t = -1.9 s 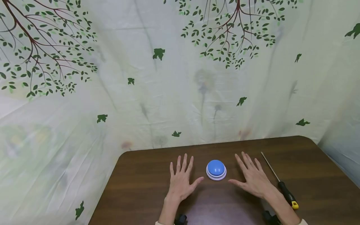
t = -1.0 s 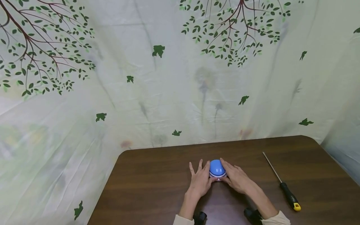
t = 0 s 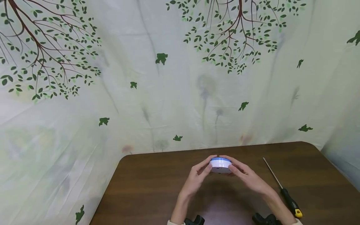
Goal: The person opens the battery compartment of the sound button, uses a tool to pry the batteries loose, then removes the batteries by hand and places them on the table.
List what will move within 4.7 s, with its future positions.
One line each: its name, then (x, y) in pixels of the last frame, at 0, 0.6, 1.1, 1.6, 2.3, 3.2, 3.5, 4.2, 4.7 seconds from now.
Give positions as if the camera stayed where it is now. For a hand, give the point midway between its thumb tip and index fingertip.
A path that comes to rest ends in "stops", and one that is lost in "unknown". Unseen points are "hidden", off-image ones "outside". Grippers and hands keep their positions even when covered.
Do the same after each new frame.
blue and white sound button: (220, 165) (223, 169) (219, 161) (221, 164) (218, 165) (216, 162) (218, 165) (218, 169) (216, 171)
white battery cover: hidden (228, 171) (225, 163) (226, 163) (223, 164) (219, 166) (219, 170) (217, 173) (216, 174)
left hand: (209, 160) (209, 159) (205, 154) (208, 156) (204, 154) (202, 155) (204, 156) (208, 169) (209, 171)
right hand: (219, 161) (222, 158) (218, 161) (218, 164) (216, 164) (214, 164) (214, 165) (215, 170) (215, 171)

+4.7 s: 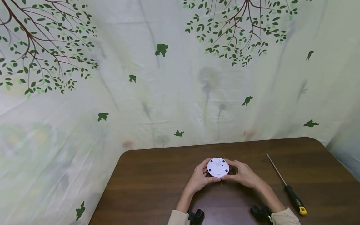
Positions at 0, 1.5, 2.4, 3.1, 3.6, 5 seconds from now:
white battery cover: (218, 171) (216, 171) (229, 165) (258, 157) (260, 161) (260, 161)
black and yellow screwdriver: (287, 186) (287, 186) (287, 186) hidden hidden (264, 165)
right hand: (217, 168) (216, 172) (224, 166) (254, 161) unknown

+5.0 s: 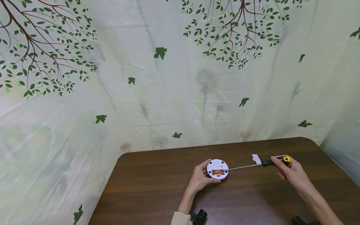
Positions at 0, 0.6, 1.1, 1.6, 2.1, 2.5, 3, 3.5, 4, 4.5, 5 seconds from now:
black and yellow screwdriver: (261, 164) (249, 159) (254, 160) (258, 170) (260, 171) (260, 172) (260, 165) (251, 159) stops
right hand: (268, 160) (253, 152) (259, 155) (262, 165) (265, 166) (265, 167) (267, 162) (257, 152) stops

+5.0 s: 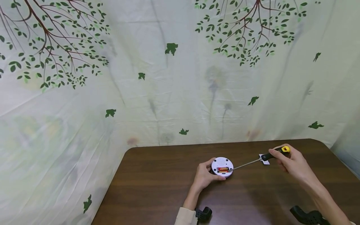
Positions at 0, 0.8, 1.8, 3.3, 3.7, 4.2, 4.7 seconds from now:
black and yellow screwdriver: (262, 159) (258, 158) (266, 170) (309, 175) (306, 177) (298, 182) (296, 183)
right hand: (268, 152) (263, 151) (272, 166) (316, 177) (310, 182) (302, 193) (297, 181)

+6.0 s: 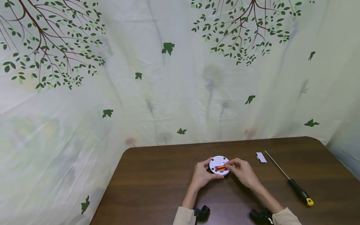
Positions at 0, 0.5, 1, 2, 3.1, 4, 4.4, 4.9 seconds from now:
orange battery: (221, 167) (223, 166) (240, 162) (305, 163) hidden (304, 164) stops
orange battery: (221, 169) (221, 169) (221, 169) (221, 169) (221, 169) (221, 170) (234, 165) (276, 159)
right hand: (220, 165) (221, 165) (239, 160) (305, 166) (259, 160) (219, 168) (232, 163) (274, 159)

